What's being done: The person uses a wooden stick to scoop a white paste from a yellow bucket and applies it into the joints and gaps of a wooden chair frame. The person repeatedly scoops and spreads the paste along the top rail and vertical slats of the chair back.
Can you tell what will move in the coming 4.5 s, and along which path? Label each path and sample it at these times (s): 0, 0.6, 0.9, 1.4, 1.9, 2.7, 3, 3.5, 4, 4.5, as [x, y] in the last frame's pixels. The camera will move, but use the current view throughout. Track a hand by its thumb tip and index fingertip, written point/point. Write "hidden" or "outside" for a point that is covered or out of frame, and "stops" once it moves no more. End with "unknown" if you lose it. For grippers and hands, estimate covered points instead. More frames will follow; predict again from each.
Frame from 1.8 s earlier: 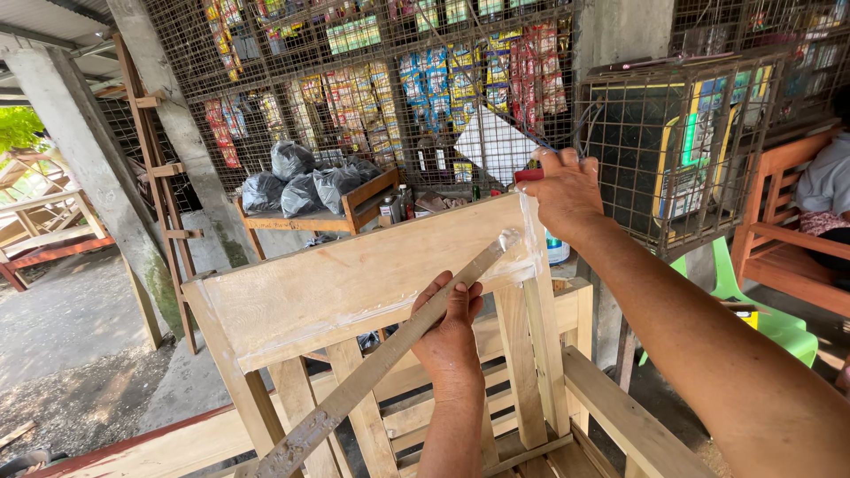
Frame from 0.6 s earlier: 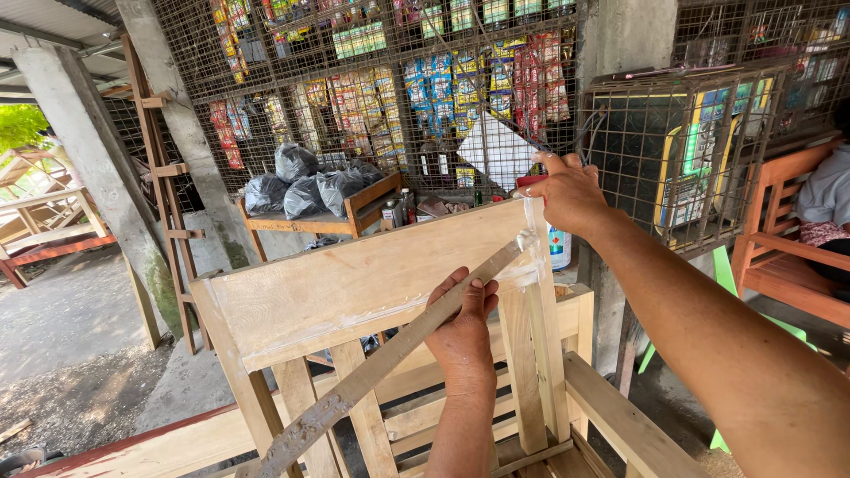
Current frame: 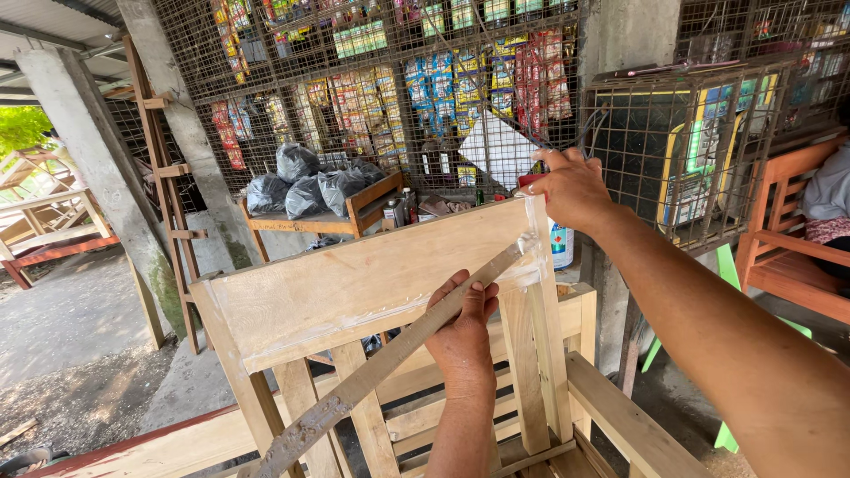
long flat blade-like stick: [392, 356] [394, 351] [392, 350] [394, 352] [389, 354] [388, 355] [379, 363] [379, 358] [371, 373] [350, 392]
left hand: [474, 284]/[466, 275] [476, 280]/[467, 271] [472, 272]/[461, 263] [470, 277]/[459, 267] [465, 279]/[454, 270] [464, 284]/[455, 275] [458, 282]/[448, 274] [459, 283]/[449, 274] [454, 294]/[445, 284] [433, 310]/[422, 299]
right hand: [546, 197]/[520, 195] [550, 197]/[525, 198] [554, 205]/[527, 202] [548, 209]/[531, 184] [540, 216]/[525, 190] [550, 211]/[527, 190] [547, 218]/[527, 196] [574, 248]/[528, 237] [583, 286]/[534, 271] [566, 313]/[525, 290]

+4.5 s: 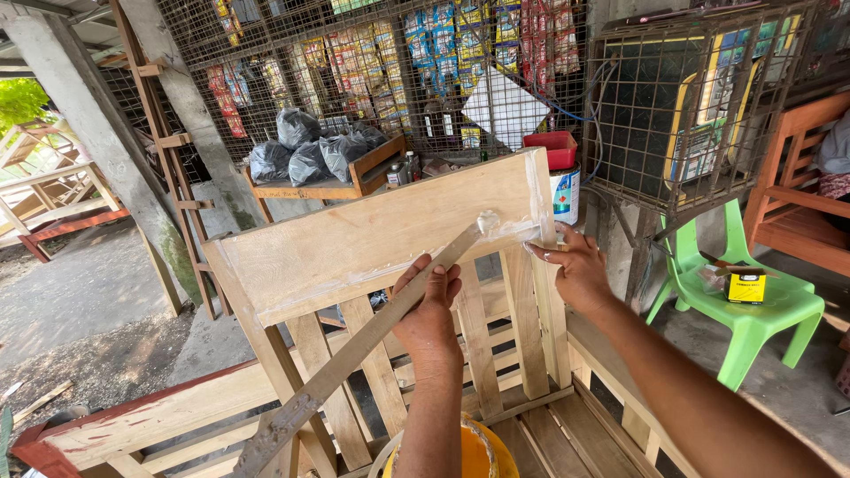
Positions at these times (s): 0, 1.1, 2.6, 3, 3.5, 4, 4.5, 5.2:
long flat blade-like stick: [360, 345] [347, 366] [342, 376] [336, 371] [321, 388] [275, 415] [250, 436] [208, 470]
left hand: [437, 268]/[426, 258] [428, 285]/[419, 275] [430, 288]/[420, 277] [418, 288]/[407, 277] [406, 289]/[396, 277] [362, 310]/[354, 298] [339, 327]/[331, 314] [297, 356]/[289, 343]
right hand: [568, 270]/[528, 249] [524, 290]/[514, 266] [517, 297]/[507, 255] [548, 268]/[540, 219] [532, 274]/[511, 231] [499, 286]/[473, 245] [474, 294]/[450, 247] [446, 300]/[422, 255]

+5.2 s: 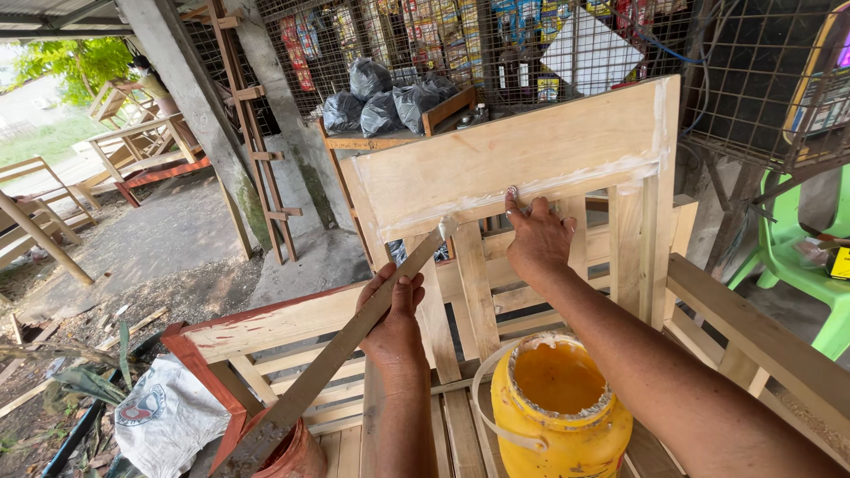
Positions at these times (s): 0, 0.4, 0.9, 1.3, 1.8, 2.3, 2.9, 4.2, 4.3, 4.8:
long flat blade-like stick: [328, 365] [300, 383] [283, 394] [259, 401] [241, 407] [286, 380] [287, 395] [342, 345] stops
yellow plastic bucket: [560, 412] [560, 412] [560, 412] [560, 412] [560, 412] [560, 412] [545, 430] [712, 438] stops
left hand: [400, 278]/[391, 268] [372, 305]/[365, 295] [358, 312]/[352, 301] [344, 312]/[336, 300] [352, 307]/[345, 296] [396, 298]/[389, 287] [403, 302]/[393, 293] [425, 275]/[419, 268] stops
right hand: [530, 244]/[508, 200] [495, 246]/[473, 206] [473, 246]/[447, 210] [452, 250]/[425, 215] [463, 261]/[437, 246] [490, 304]/[489, 301] [470, 391]/[483, 358] [516, 285]/[496, 255] [516, 275]/[498, 248] [522, 255]/[504, 220]

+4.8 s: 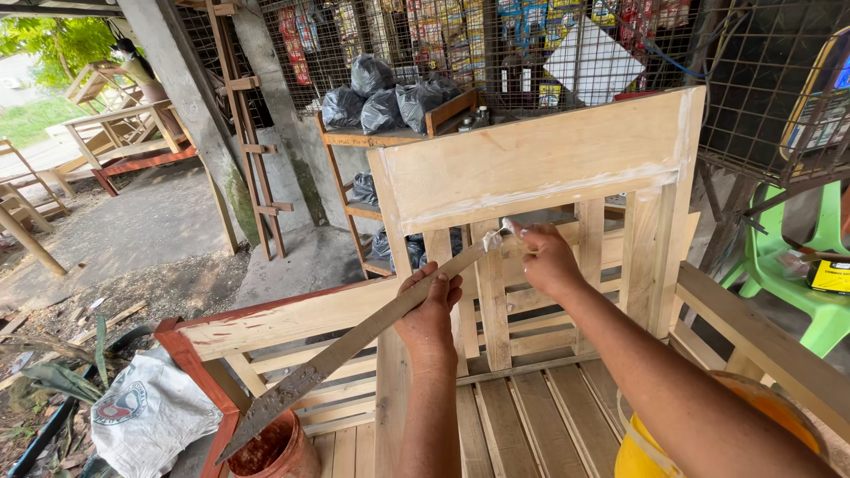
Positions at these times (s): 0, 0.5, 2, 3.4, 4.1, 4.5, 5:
long flat blade-like stick: [352, 343] [344, 349] [337, 352] [342, 360] [345, 349] [340, 352] [342, 358]
left hand: [440, 276]/[432, 266] [434, 281]/[427, 271] [428, 286]/[422, 277] [430, 295]/[424, 285] [428, 281]/[423, 271] [419, 287]/[413, 278] [417, 293]/[411, 283]
right hand: [529, 258]/[512, 222] [520, 260]/[506, 227] [534, 261]/[503, 238] [521, 265]/[506, 239] [507, 258]/[501, 230] [508, 267]/[495, 229] [504, 269]/[482, 238]

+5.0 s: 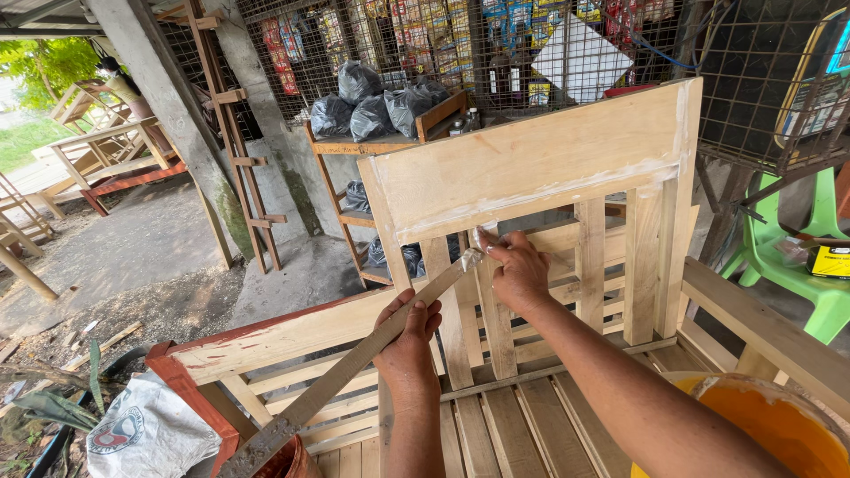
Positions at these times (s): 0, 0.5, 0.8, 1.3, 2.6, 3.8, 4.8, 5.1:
long flat blade-like stick: [341, 374] [343, 375] [343, 379] [346, 375] [340, 377] [319, 381] [306, 386] [307, 385]
left hand: [416, 303]/[410, 293] [415, 309]/[408, 299] [418, 308]/[411, 297] [420, 303]/[411, 294] [415, 305]/[409, 295] [390, 305]/[384, 296] [381, 309]/[375, 300] [382, 309]/[375, 300]
right hand: [504, 272]/[480, 242] [511, 271]/[487, 236] [508, 265]/[477, 242] [519, 268]/[490, 231] [520, 265]/[482, 234] [490, 267]/[451, 243] [494, 269]/[452, 250] [493, 260]/[451, 238]

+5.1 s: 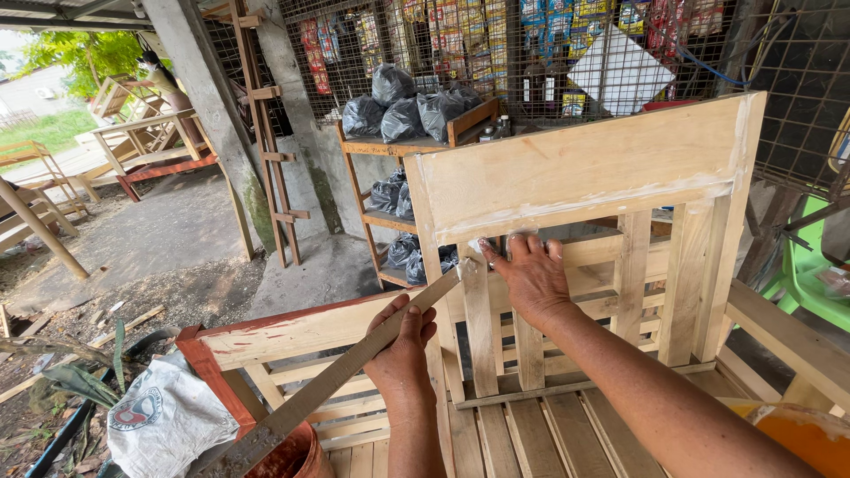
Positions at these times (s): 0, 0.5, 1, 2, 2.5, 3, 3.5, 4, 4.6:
long flat blade-like stick: [332, 380] [327, 382] [326, 380] [325, 381] [323, 377] [320, 380] [308, 382] [328, 373] [328, 370]
left hand: [410, 309]/[403, 300] [407, 310]/[400, 300] [405, 309]/[398, 300] [403, 309]/[396, 300] [399, 309]/[392, 302] [400, 311]/[393, 302] [396, 310]/[391, 301] [425, 310]/[421, 301] [423, 307]/[418, 297]
right hand: [523, 268]/[481, 244] [500, 253]/[462, 247] [501, 254]/[459, 244] [503, 253]/[463, 253] [514, 258]/[466, 249] [524, 264]/[480, 259] [513, 275]/[475, 266] [537, 295]/[509, 273] [567, 295]/[550, 270]

